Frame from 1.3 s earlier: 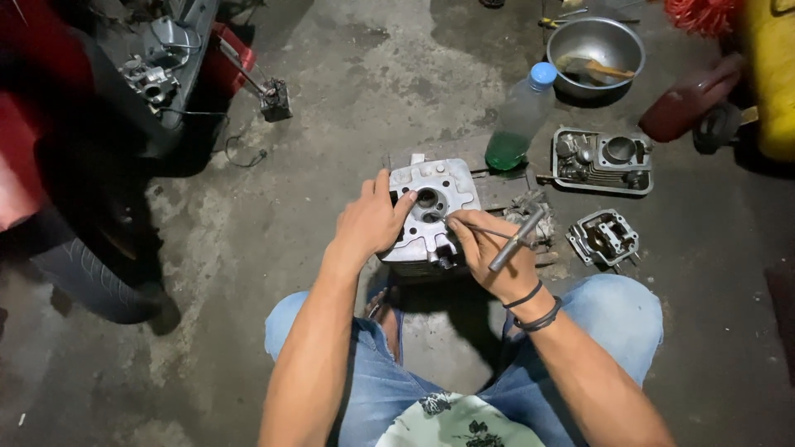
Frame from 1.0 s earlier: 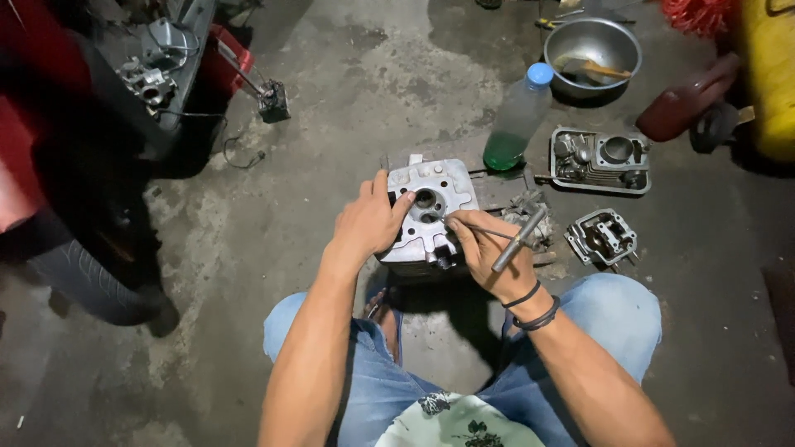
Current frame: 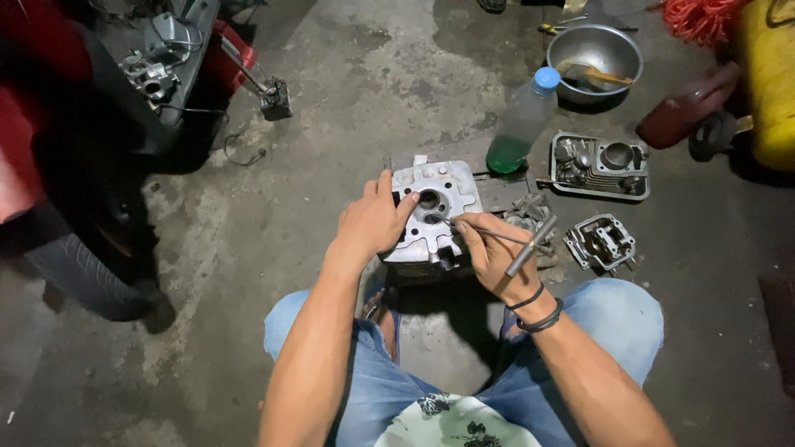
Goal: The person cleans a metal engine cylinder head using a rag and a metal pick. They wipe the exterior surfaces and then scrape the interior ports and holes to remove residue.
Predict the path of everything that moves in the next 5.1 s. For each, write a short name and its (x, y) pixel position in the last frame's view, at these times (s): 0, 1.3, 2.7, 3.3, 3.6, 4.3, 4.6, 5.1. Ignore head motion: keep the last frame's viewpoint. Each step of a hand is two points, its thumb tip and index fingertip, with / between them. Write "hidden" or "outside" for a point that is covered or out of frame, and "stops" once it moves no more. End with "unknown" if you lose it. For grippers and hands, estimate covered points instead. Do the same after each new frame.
T-handle metal pick: (502, 238) (490, 253) (489, 243) (492, 244) (493, 250) (520, 241) (511, 226) (495, 227)
left hand: (415, 192)/(385, 175) (414, 191)/(385, 175) (415, 193)/(385, 175) (414, 191)/(385, 175) (414, 192)/(384, 175) (412, 193)/(384, 176) (401, 178)/(378, 182) (411, 184)/(392, 183)
right hand: (461, 218)/(456, 224) (450, 226)/(446, 226) (451, 225)/(446, 227) (454, 225)/(449, 226) (451, 224)/(449, 224) (494, 210)/(485, 201) (481, 200)/(488, 178) (468, 199)/(477, 173)

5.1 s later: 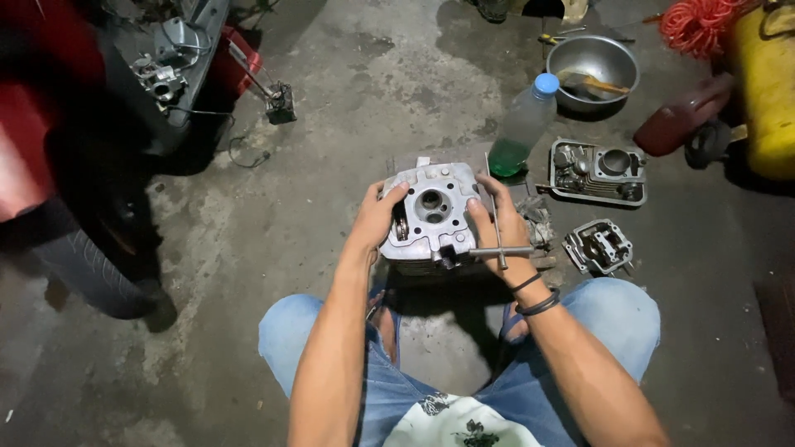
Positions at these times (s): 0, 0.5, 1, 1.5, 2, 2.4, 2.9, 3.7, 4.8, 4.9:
silver engine cylinder head: (432, 212) (436, 212) (432, 172) (423, 189) (401, 183) stops
T-handle metal pick: (497, 226) (516, 224) (528, 176) (509, 191) (495, 193) (480, 243) (463, 234) (474, 212) (474, 219) (470, 223)
left hand: (416, 184)/(397, 183) (417, 181)/(398, 183) (401, 157)/(370, 143) (402, 179)/(366, 161) (395, 181)/(347, 173) stops
right hand: (471, 199)/(480, 174) (495, 193)/(494, 171) (505, 143)/(505, 110) (490, 159)/(488, 135) (478, 158)/(464, 142) (449, 205)/(451, 200) (436, 206)/(440, 206) (447, 197)/(447, 202) stops

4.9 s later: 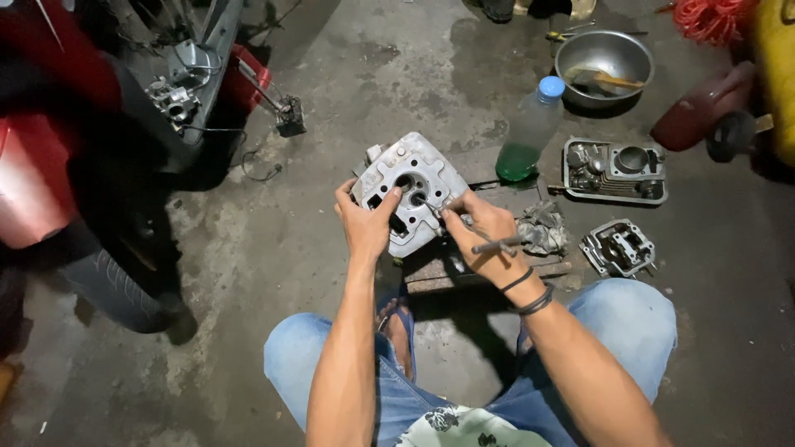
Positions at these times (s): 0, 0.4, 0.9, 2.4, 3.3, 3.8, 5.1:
T-handle metal pick: (477, 232) (461, 253) (483, 205) (478, 243) (471, 249) stops
right hand: (450, 208)/(449, 214) (437, 226)/(438, 226) (457, 196)/(456, 197) (442, 223)/(445, 217) (436, 219)/(428, 214) stops

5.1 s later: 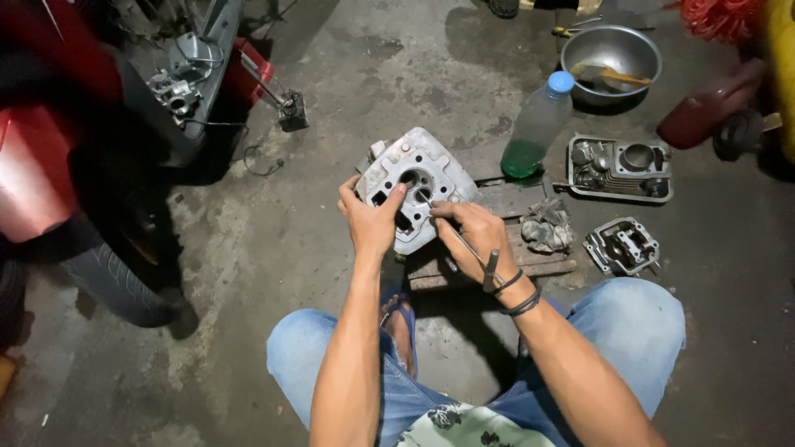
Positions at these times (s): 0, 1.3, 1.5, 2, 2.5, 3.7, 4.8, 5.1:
silver engine cylinder head: (416, 187) (415, 188) (415, 188) (416, 187) (415, 188) (432, 186) (450, 179) (449, 181)
T-handle metal pick: (472, 250) (472, 249) (473, 248) (471, 249) (468, 248) (525, 238) (560, 243) (565, 243)
left hand: (409, 189)/(361, 180) (408, 188)/(361, 178) (408, 188)/(360, 178) (409, 188)/(362, 180) (408, 188)/(361, 180) (436, 182)/(385, 170) (442, 167)/(405, 152) (437, 169)/(402, 151)
right hand: (438, 219)/(432, 216) (437, 218)/(429, 215) (440, 215)/(431, 212) (433, 220)/(429, 217) (434, 222)/(429, 217) (496, 202)/(488, 199) (523, 198)/(520, 189) (536, 197)/(532, 192)

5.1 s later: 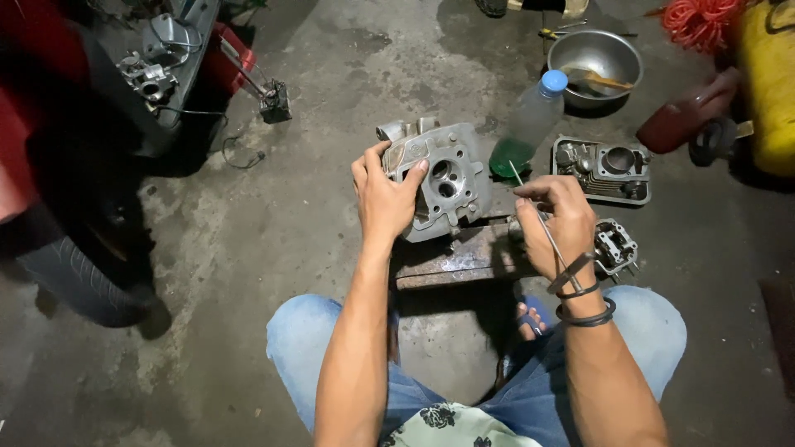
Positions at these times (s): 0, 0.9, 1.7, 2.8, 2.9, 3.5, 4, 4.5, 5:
silver engine cylinder head: (437, 178) (439, 180) (441, 201) (446, 185) stops
T-handle metal pick: (553, 242) (561, 238) (569, 251) (489, 189) (494, 202) (488, 209) (490, 208) (483, 218) (491, 204)
left hand: (426, 165)/(390, 146) (431, 170)/(393, 144) (434, 189)/(406, 154) (443, 166)/(417, 134) (443, 167)/(417, 135) (443, 167)/(417, 135) (444, 169)/(419, 135) stops
right hand: (525, 196)/(521, 190) (529, 188)/(519, 202) (513, 202)/(508, 194) (454, 194)/(469, 201) (457, 196)/(471, 202) (456, 201)/(470, 210) (457, 197)/(475, 208) (453, 206)/(467, 213) (457, 199)/(472, 208)

